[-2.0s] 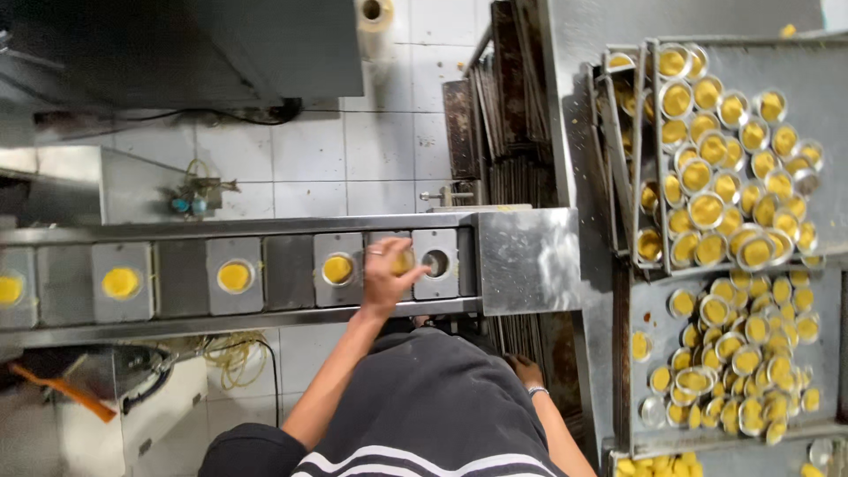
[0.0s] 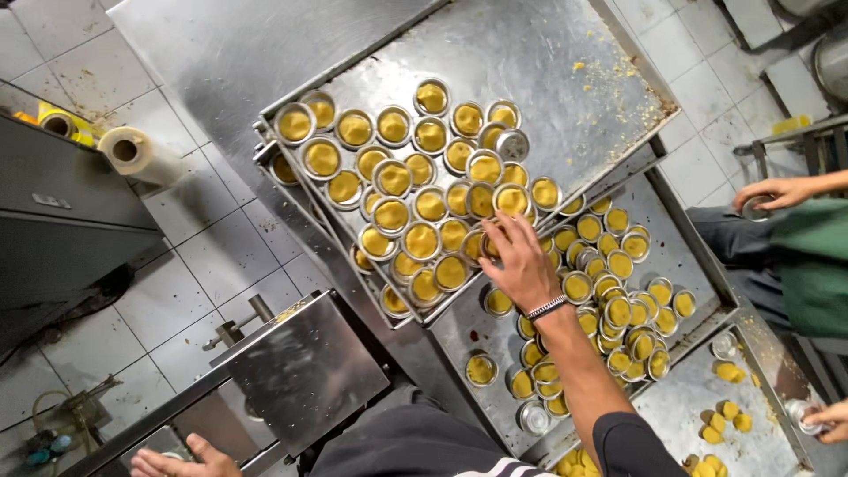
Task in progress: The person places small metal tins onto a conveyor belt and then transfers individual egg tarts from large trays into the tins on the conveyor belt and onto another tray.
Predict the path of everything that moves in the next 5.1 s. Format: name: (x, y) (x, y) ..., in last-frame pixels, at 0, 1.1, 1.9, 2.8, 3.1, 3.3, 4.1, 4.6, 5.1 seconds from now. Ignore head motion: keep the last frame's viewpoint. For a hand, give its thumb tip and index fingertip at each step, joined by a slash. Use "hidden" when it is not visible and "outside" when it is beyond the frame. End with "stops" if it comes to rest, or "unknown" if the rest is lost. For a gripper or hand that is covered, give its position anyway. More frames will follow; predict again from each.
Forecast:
stack of metal tart tins with dough: (493, 244) (498, 242) (476, 236) (458, 200) (470, 202) (451, 191) (427, 130) (420, 139) (411, 97)
stack of metal tart tins with dough: hidden (419, 278) (416, 240) (384, 218) (378, 215) (383, 217) (369, 236) (385, 245) (396, 177)
left hand: (196, 433)/(147, 450) (449, 311)/(445, 272) (431, 267)/(415, 226) (405, 240)/(393, 200) (398, 232)/(388, 201) (406, 233)/(382, 195) (397, 257)/(381, 229) (401, 277)/(396, 243) (409, 210)/(394, 169)
right hand: (484, 263)/(486, 225) (499, 265)/(481, 226) (467, 263)/(472, 217) (464, 232)/(449, 189) (474, 235)/(458, 194) (459, 225)/(441, 184) (430, 164)/(419, 116) (436, 168)/(422, 138) (420, 132)/(415, 76)

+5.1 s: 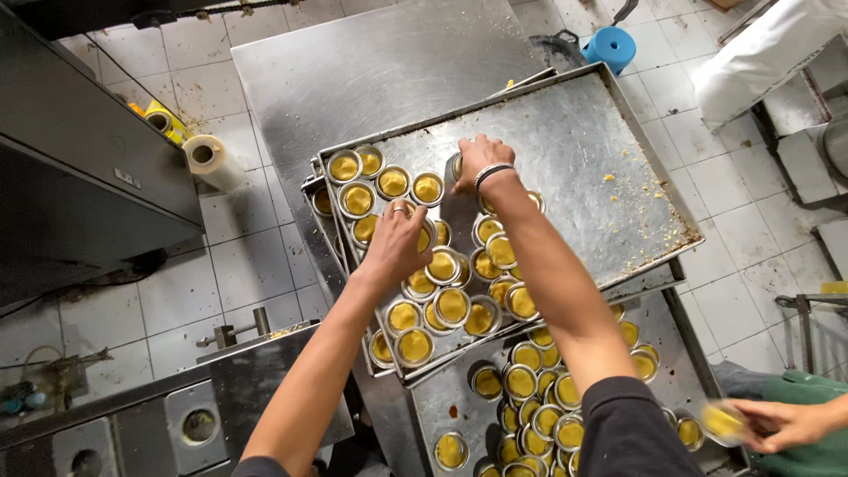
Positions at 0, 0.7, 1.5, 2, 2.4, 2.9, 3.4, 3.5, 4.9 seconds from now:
stack of metal tart tins with dough: (454, 171) (423, 180) (424, 184) (322, 273) (227, 357) outside outside outside (98, 466)
stack of metal tart tins with dough: (420, 235) (356, 194) (355, 179) (365, 190) (204, 310) outside outside outside outside
left hand: (424, 267)/(421, 227) (371, 220)/(362, 175) (362, 166)/(349, 168) (386, 176)/(371, 186) (183, 302)/(219, 271) outside outside outside outside
right hand: (454, 202)/(462, 155) (419, 206)/(430, 168) (408, 208)/(437, 184) unknown

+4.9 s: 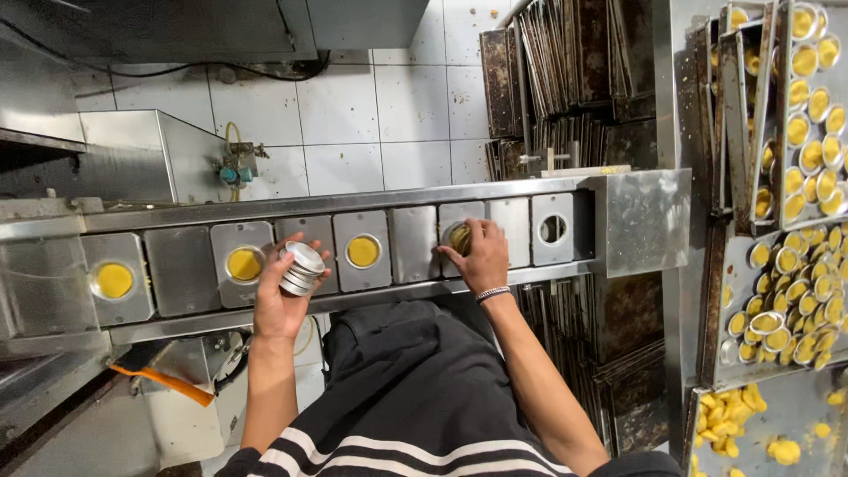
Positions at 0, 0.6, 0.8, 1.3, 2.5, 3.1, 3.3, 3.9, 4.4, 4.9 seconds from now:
stack of metal tart tins with dough: (460, 238) (508, 231) (500, 242) (550, 225) (470, 248) (524, 244) (574, 245) (550, 247) (570, 216) hidden
stack of metal tart tins with dough: (301, 268) (282, 258) (287, 260) (311, 274) (301, 268) (296, 268) (298, 269) (278, 250) (272, 242) (282, 248)
left hand: (288, 263)/(297, 244) (267, 251)/(280, 232) (273, 252)/(287, 234) (301, 264)/(314, 249) (289, 254)/(310, 241) (286, 256)/(307, 244) (287, 254)/(307, 242) (266, 230)/(287, 221) (255, 224)/(277, 210) (268, 229)/(288, 215)
right hand: (442, 256)/(469, 229) (482, 241)/(513, 225) (475, 247)/(507, 229) (520, 226)/(550, 211) (447, 259)/(467, 237) (500, 240)/(526, 226) (547, 228)/(577, 231) (532, 237)/(555, 232) (549, 212)/(578, 201) (554, 250)/(564, 241)

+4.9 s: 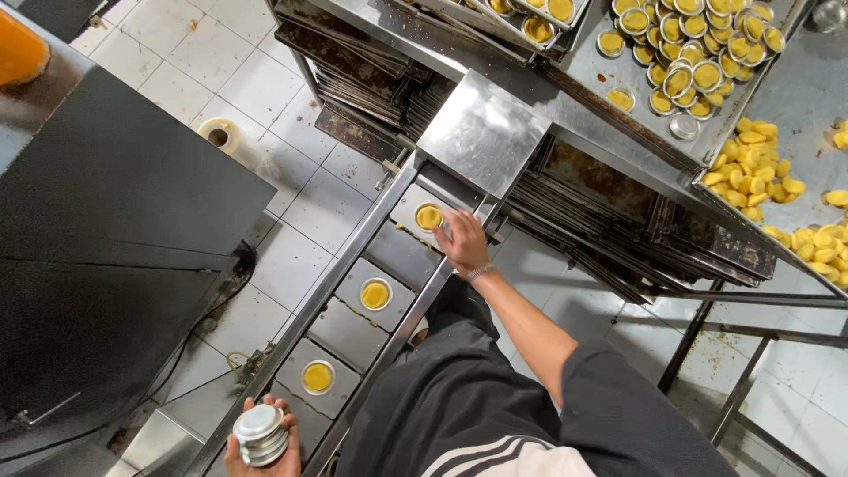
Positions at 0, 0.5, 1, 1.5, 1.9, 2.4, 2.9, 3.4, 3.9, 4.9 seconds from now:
stack of metal tart tins with dough: (261, 435) (366, 266) (443, 213) (404, 261) (399, 286) (430, 226) (406, 269) (390, 322) (363, 329) (432, 226)
left hand: (231, 437)/(250, 408) (368, 264)/(367, 244) (461, 231)/(439, 198) (430, 264)/(402, 250) (421, 281)/(393, 285) (455, 229)/(418, 213) (427, 271)/(405, 251) (383, 302)/(385, 297) (354, 319)/(363, 307) (463, 224)/(425, 219)
right hand: (434, 235)/(439, 219) (556, 302)/(552, 306) (572, 353)/(570, 363) (625, 269)/(620, 276) (632, 281)/(627, 289) (636, 277)/(631, 284) (583, 259)/(583, 263) (426, 216)/(422, 193) (418, 268)/(408, 238) (517, 146)/(511, 133)

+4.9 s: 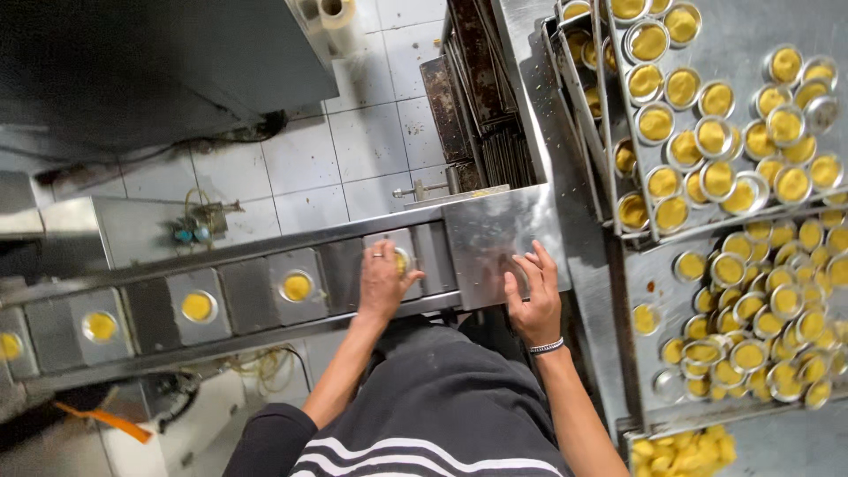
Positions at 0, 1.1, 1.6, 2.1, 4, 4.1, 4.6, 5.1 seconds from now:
stack of metal tart tins with dough: (396, 262) (403, 260) (359, 272) (305, 285) hidden hidden hidden hidden
stack of metal tart tins with dough: hidden hidden hidden hidden (832, 115) (824, 117) (778, 117) (774, 95)
stack of metal tart tins with dough: hidden hidden hidden hidden (707, 132) (707, 132) (701, 128) (683, 137)
left hand: (422, 283)/(395, 252) (433, 270)/(404, 246) (394, 270)/(354, 260) (333, 278)/(301, 281) (497, 239)/(488, 217) (543, 227)/(535, 202) (705, 172)/(716, 119) (662, 166)/(697, 124)
right hand: (509, 280)/(514, 265) (522, 282)/(522, 266) (488, 287)/(485, 272) (488, 305)/(486, 292) (822, 126)/(846, 114) (807, 123)/(830, 108) (758, 136)/(785, 104) (758, 122)/(784, 82)

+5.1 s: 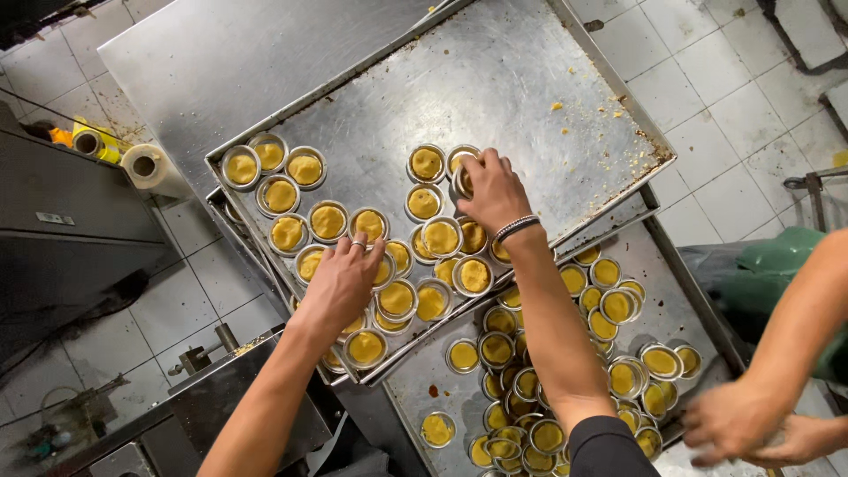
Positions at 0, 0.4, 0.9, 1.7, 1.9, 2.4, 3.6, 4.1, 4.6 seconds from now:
stack of metal tart tins with dough: (464, 182) (454, 165) (403, 160) (433, 197) (411, 193) (473, 228) (488, 209) (503, 228) (472, 255)
stack of metal tart tins with dough: (371, 264) (370, 269) (387, 224) (360, 215) (375, 220) (389, 275) (390, 267) (387, 275) (380, 261)
left hand: (364, 297)/(379, 249) (365, 293)/(381, 259) (393, 255)/(386, 203) (375, 215)/(378, 189) (405, 238)/(386, 197) (397, 307)/(410, 261) (388, 299)/(401, 260) (388, 311)/(392, 261) (386, 286)/(387, 246)
right hand: (463, 208)/(466, 167) (457, 192)/(454, 158) (400, 190)/(407, 147) (431, 222)/(431, 178) (415, 216)/(407, 174) (473, 256)/(465, 215) (495, 241)/(487, 200) (512, 257)/(502, 217) (478, 287)/(472, 246)

